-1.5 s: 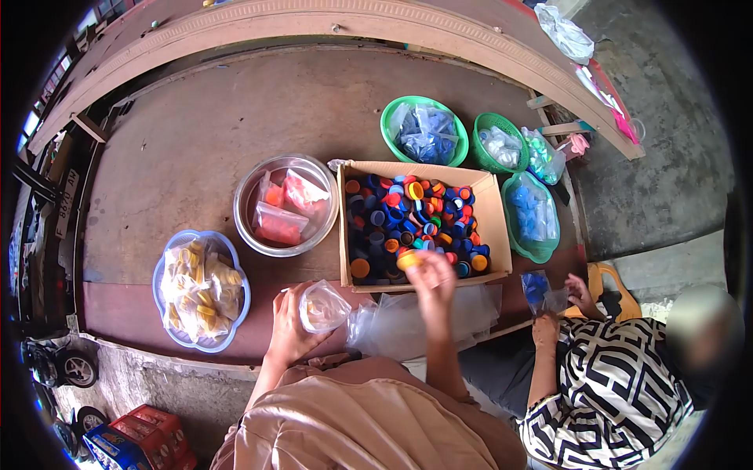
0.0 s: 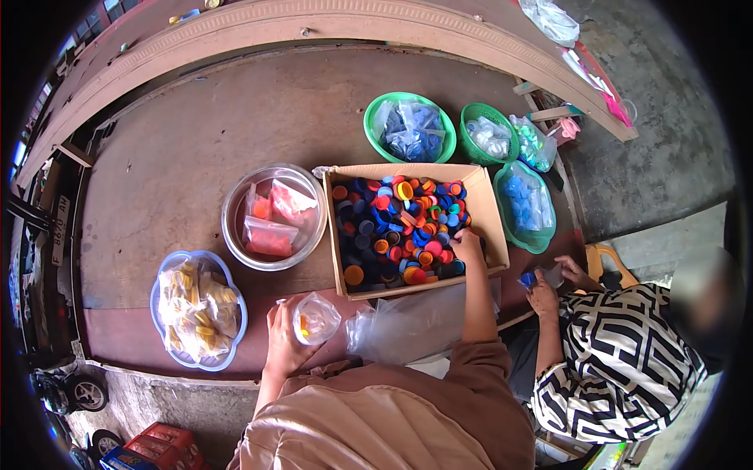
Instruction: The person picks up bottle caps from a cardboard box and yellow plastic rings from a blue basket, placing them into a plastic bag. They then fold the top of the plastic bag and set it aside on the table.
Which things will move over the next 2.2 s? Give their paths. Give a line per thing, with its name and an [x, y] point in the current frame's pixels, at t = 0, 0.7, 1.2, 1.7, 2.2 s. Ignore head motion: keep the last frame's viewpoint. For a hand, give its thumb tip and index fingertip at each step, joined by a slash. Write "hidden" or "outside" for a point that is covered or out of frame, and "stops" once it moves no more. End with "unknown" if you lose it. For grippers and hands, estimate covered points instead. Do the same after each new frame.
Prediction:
right hand: [450, 239]/[456, 236] [440, 237]/[442, 232] [435, 238]/[440, 232] [465, 222]/[464, 213] [331, 329]/[328, 312]

